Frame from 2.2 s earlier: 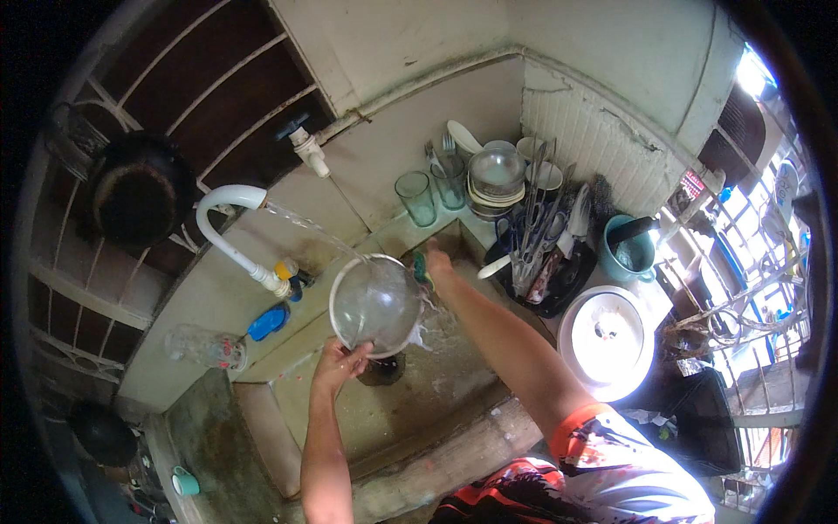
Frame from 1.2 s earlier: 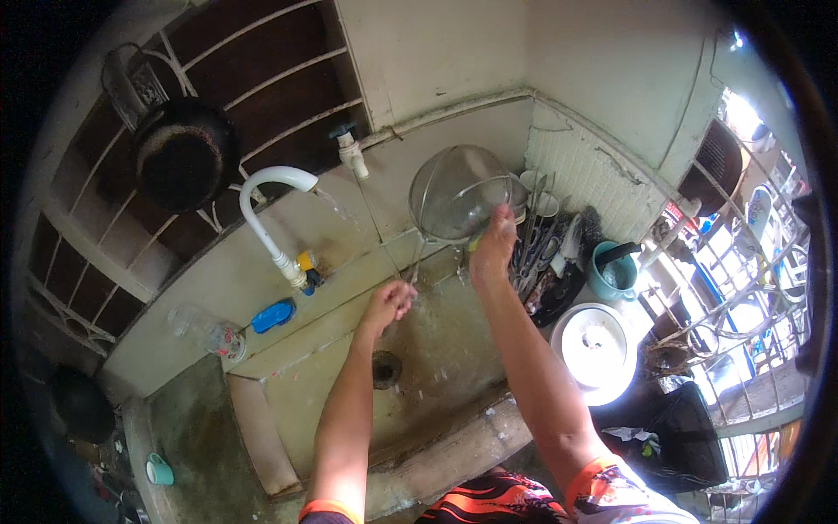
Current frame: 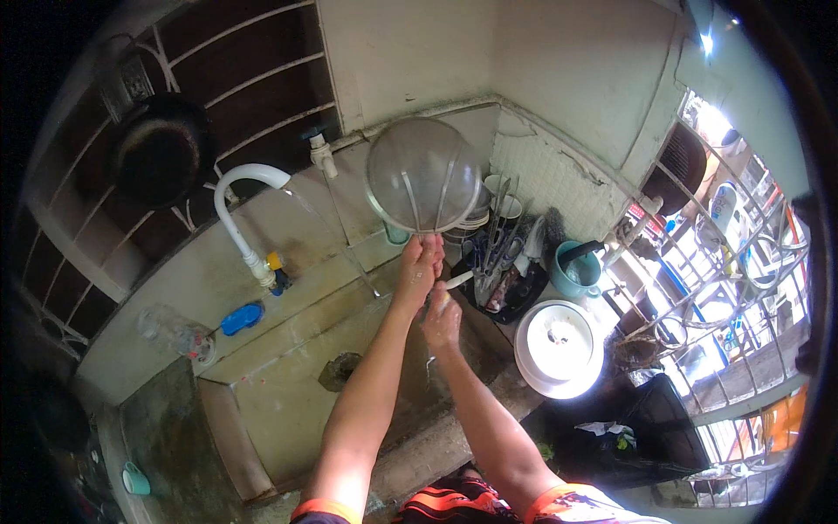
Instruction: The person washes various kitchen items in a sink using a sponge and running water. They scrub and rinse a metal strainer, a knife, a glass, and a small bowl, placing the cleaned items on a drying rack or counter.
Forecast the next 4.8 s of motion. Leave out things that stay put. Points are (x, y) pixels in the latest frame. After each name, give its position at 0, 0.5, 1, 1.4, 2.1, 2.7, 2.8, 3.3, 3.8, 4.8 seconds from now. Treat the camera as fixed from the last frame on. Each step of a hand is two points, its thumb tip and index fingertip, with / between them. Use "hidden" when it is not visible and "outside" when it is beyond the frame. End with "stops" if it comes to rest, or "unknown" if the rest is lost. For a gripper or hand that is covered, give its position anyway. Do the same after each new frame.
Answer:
metal mesh strainer: (423, 177) (368, 188) (345, 204) (277, 178) (277, 422) (310, 419) (332, 387) (391, 301) (380, 310) (433, 206)
yellow and green sponge: hidden hidden (436, 306) (388, 332) (336, 359) (277, 453) stops
left hand: (430, 233)/(441, 244) (405, 253)/(419, 262) (382, 261)/(395, 272) (339, 244)/(359, 260) (263, 462)/(254, 459) (293, 453)/(282, 445) (311, 417)/(299, 409) (385, 339)/(373, 325) (385, 341)/(382, 336) (371, 270)/(372, 277)
right hand: (444, 283)/(433, 298) (434, 295)/(425, 315) (455, 285)/(429, 294) (431, 322)/(431, 344) (336, 332)/(338, 339) (354, 297)/(351, 292) (379, 280)/(375, 278) (401, 267)/(397, 267) (358, 281)/(357, 260) (461, 144)/(464, 163)

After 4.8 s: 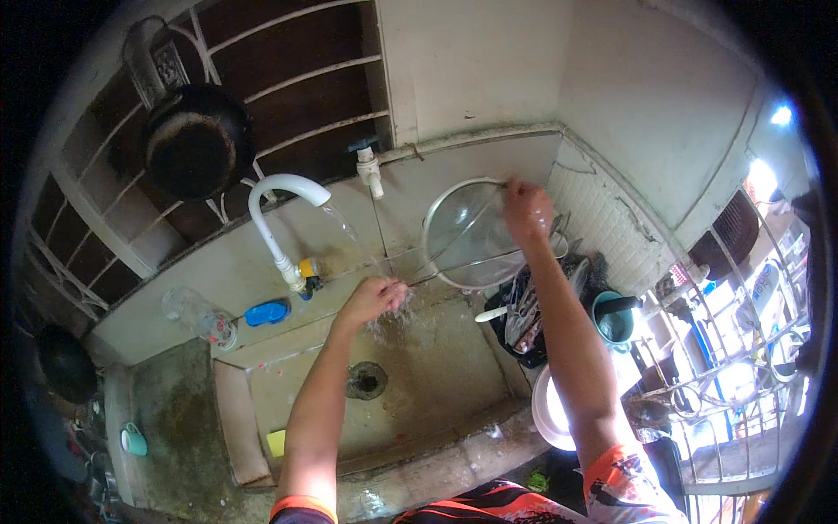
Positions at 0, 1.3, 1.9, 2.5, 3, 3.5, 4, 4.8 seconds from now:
metal mesh strainer: (477, 234) (268, 415) (115, 444) (125, 443) (139, 441) (107, 411) (107, 407) (100, 453)
left hand: (403, 288)/(403, 294) (262, 395)/(260, 395) (149, 470)/(152, 472) (145, 479)/(146, 488) (157, 474)/(157, 474) (128, 439)/(129, 438) (135, 422)/(136, 428) (145, 501)/(132, 489)
right hand: (515, 175)/(515, 193) (404, 270)/(398, 267) (445, 294)/(442, 302) (395, 367)/(409, 345) (515, 362)/(511, 361) (484, 359)/(479, 357) (457, 391)/(451, 386) (169, 435)/(144, 418)

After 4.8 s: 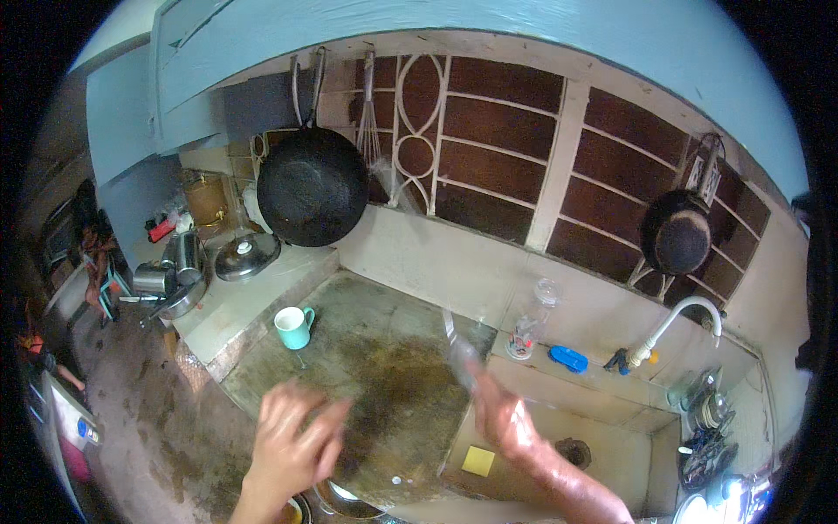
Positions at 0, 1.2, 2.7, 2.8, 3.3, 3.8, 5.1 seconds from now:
metal mesh strainer: (461, 356) (446, 210) hidden hidden hidden (414, 183) (414, 183)
left hand: (330, 434)/(341, 411) (275, 463)/(272, 469) outside outside outside outside outside
right hand: (482, 400)/(472, 361) (397, 190)/(420, 166) (687, 467)/(695, 455) (673, 473)/(681, 461) (663, 490)/(664, 480) (655, 430)/(657, 423) (603, 431)/(597, 433)

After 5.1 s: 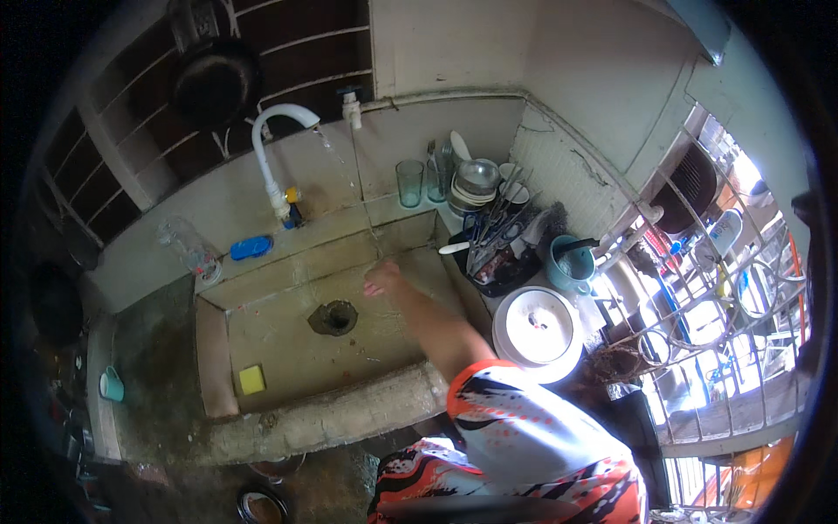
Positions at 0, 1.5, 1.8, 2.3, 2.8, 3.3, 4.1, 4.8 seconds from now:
left hand: outside outside outside outside (191, 498)/(181, 490) (191, 416)/(188, 418) (246, 455)/(243, 456) (265, 475)/(262, 478)
right hand: (367, 272)/(366, 276) (323, 481)/(317, 476) (505, 464)/(509, 461) (494, 450)/(494, 455) (490, 445)/(489, 450) (512, 452)/(512, 451) (561, 333)/(572, 329) (430, 261)/(429, 236)

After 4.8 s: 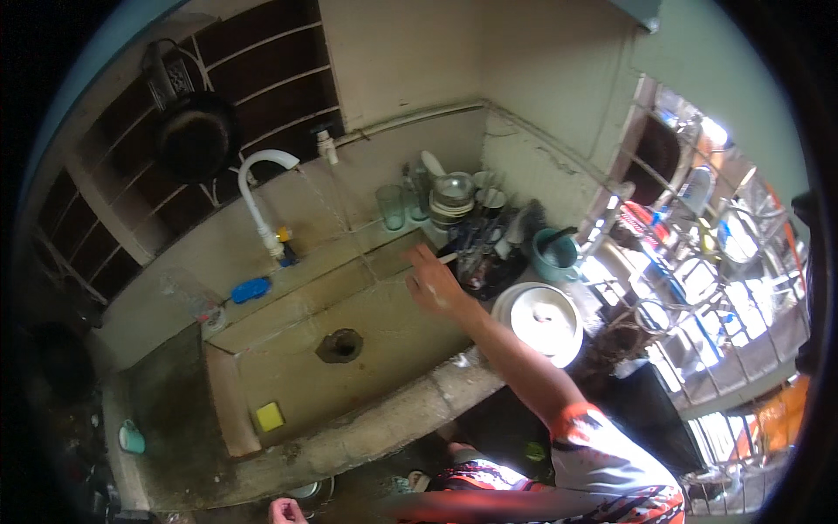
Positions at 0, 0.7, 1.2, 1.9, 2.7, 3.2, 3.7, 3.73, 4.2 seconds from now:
greenish drinking glass: (390, 207) (364, 277) (373, 286) (369, 280) (377, 283) (389, 301) (374, 270) (374, 275) hidden
left hand: (293, 502)/(291, 505) (369, 299)/(349, 282) (381, 295)/(364, 290) (385, 295)/(365, 281) (390, 294)/(379, 288) (396, 307)/(393, 305) (401, 288)/(372, 276) (399, 289)/(372, 279) (371, 313)/(359, 306)
right hand: (420, 276)/(414, 253) (375, 285)/(365, 276) (376, 267)/(374, 274) (356, 280)/(365, 259) (361, 274)/(371, 261) (367, 288)/(373, 284) (363, 273)/(363, 250) (361, 273)/(361, 249) (385, 270)/(376, 276)

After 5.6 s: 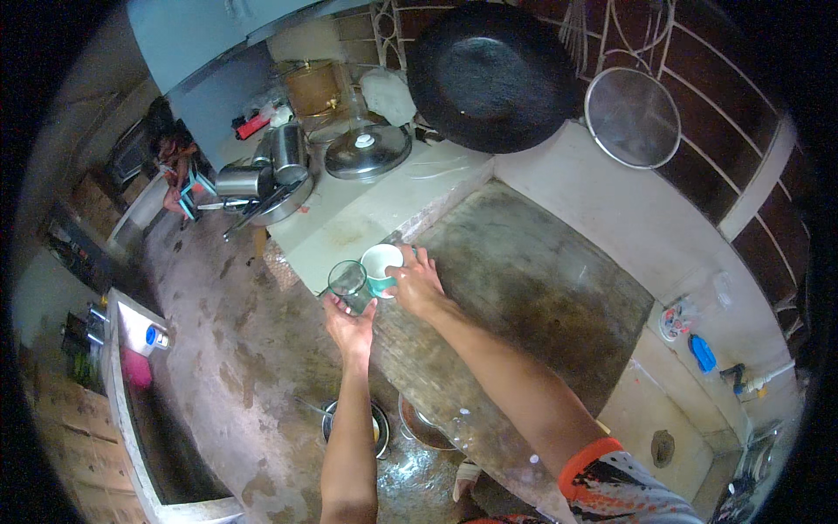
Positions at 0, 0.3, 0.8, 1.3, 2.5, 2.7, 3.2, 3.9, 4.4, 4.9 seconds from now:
greenish drinking glass: (348, 286) (330, 290) hidden hidden hidden hidden hidden hidden hidden hidden
greenish drinking glass: hidden hidden (753, 424) (715, 431) (707, 426) (690, 436) (698, 428) (683, 442) (711, 418) (701, 435)
metal fork and cutlery: hidden hidden (770, 415) (740, 414) hidden hidden hidden hidden hidden hidden
left hand: (374, 302)/(342, 293) (337, 300)/(318, 293) (423, 421)/(415, 412) (696, 465)/(713, 440) (720, 415)/(718, 423) (713, 430)/(708, 435) (681, 428)/(678, 429) (708, 448)/(696, 436) (682, 444)/(678, 441) (720, 450)/(716, 435)
right hand: (390, 298)/(386, 269) (454, 323)/(453, 292) (745, 441)/(756, 438) (727, 442)/(726, 438) (725, 449)/(727, 446) (720, 419)/(704, 420) (706, 438)/(719, 423) (709, 423)/(697, 419) (714, 431)/(726, 421) (727, 424)/(721, 421)

